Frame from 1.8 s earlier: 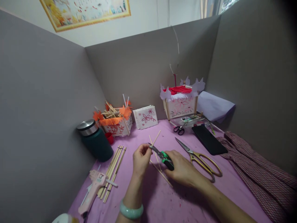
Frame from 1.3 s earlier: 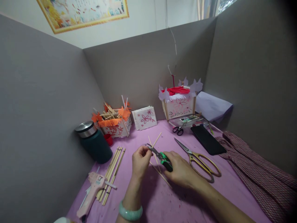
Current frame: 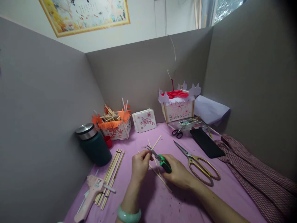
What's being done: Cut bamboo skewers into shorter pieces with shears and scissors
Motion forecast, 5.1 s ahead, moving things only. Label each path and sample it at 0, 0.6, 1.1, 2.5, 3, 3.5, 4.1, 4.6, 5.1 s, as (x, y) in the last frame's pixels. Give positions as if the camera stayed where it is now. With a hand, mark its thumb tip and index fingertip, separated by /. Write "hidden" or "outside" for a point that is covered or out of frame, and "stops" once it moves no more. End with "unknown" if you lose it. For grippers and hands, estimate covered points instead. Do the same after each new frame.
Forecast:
green-handled pruning shears: (161, 159) (160, 158) (161, 158) (160, 158) (161, 158) (161, 158) (161, 158) (161, 158) (173, 154)
left hand: (150, 152)/(154, 155) (150, 152)/(152, 152) (151, 152)/(154, 159) (151, 153)/(153, 154) (151, 152)/(154, 159) (151, 153)/(154, 155) (151, 153)/(154, 159) (151, 153)/(154, 153) (147, 151)/(150, 150)
right hand: (163, 171)/(158, 159) (163, 169)/(159, 160) (164, 171)/(159, 159) (161, 167)/(159, 159) (162, 169)/(159, 155) (162, 168)/(161, 162) (162, 169)/(159, 158) (161, 167)/(160, 160) (169, 159)/(177, 149)

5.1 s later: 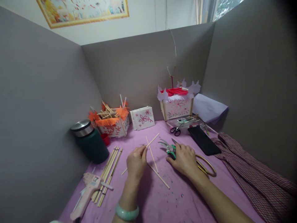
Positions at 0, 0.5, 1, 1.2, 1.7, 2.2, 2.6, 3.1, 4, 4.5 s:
green-handled pruning shears: (171, 151) (171, 153) (173, 152) (173, 152) (173, 152) (170, 152) (173, 144) (165, 155) stops
bamboo skewer: (143, 151) (145, 154) (149, 159) (145, 161) (141, 152) (141, 151) (144, 152) stops
short bamboo offcut: hidden hidden hidden hidden (167, 138) (159, 129) stops
left hand: (145, 149)/(147, 147) (150, 152)/(152, 152) (156, 155)/(156, 159) (155, 153)/(157, 155) (145, 145)/(146, 142) (147, 145)/(148, 143) (150, 147)/(152, 145) (149, 146)/(151, 145) (149, 148)/(151, 148) (149, 147)/(151, 149)
right hand: (167, 157)/(174, 147) (168, 148)/(170, 141) (161, 154)/(160, 153) (160, 154)/(160, 155) (170, 149)/(171, 140) (172, 157)/(171, 147) (178, 144)/(167, 143) (163, 161)/(158, 148) (166, 165)/(159, 152) (166, 162)/(162, 158)

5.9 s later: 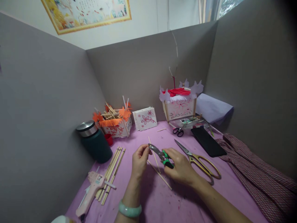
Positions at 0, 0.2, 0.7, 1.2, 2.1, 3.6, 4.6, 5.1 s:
green-handled pruning shears: (164, 157) (164, 157) (165, 157) (164, 158) (165, 156) (163, 157) (169, 160) (173, 158)
bamboo skewer: (144, 152) (144, 152) (144, 152) (144, 153) (144, 149) (143, 151) (145, 159) (158, 164)
left hand: (150, 147)/(151, 147) (150, 147)/(151, 147) (150, 147)/(151, 147) (150, 148)/(152, 148) (149, 145)/(149, 146) (149, 147)/(150, 148) (146, 145)/(145, 142) (155, 148)/(154, 143)
right hand: (166, 164)/(161, 157) (167, 165)/(161, 154) (168, 165)/(162, 157) (167, 166)/(162, 159) (168, 164)/(162, 156) (167, 166)/(163, 162) (163, 162)/(167, 155) (158, 158)/(161, 164)

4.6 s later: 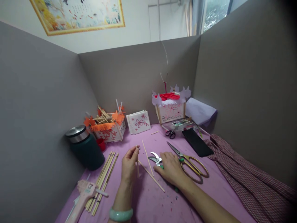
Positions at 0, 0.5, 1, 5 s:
bamboo skewer: (138, 163) (151, 167) hidden hidden
left hand: (139, 149)/(138, 146) (147, 152)/(147, 146) (154, 157)/(156, 155) (151, 158)/(155, 157)
right hand: (156, 165)/(159, 158) (151, 161)/(154, 167) unknown

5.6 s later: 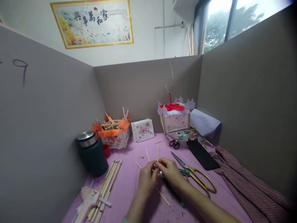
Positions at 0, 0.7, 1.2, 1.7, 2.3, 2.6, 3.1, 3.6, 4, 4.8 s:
green-handled pruning shears: (166, 177) (175, 166) stops
bamboo skewer: (158, 159) (131, 158) (134, 158) (155, 166) (157, 166) (155, 162) (152, 167) stops
bamboo skewer: (155, 188) (155, 188) (151, 182) (160, 161) (157, 159) (154, 155) (154, 160) stops
left hand: (159, 168)/(161, 164) (134, 158)/(133, 157) (137, 158)/(135, 157) (158, 167)/(157, 165) (161, 169)/(160, 167) (160, 169)/(158, 168) (156, 164)/(157, 161) (158, 166)/(157, 164) (156, 163)/(155, 163) (154, 163)/(156, 161)
right hand: (156, 163)/(157, 169) (172, 172)/(171, 169) (161, 190)/(160, 191) (161, 166)/(161, 171) (159, 171)/(159, 172) (158, 175)/(157, 176) (157, 181)/(154, 182) (156, 181)/(154, 183) stops

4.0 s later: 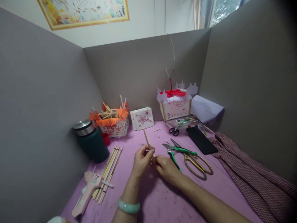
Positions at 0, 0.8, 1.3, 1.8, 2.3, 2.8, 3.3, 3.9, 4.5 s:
green-handled pruning shears: (174, 151) (174, 151) (173, 152) (184, 137) (173, 151) (171, 149) (166, 152) stops
right hand: (155, 164)/(153, 166) (153, 165)/(151, 167) (173, 163)/(174, 148) (191, 142)/(178, 138) (181, 160)/(170, 146) (183, 156)/(168, 143) (179, 158)/(165, 146) stops

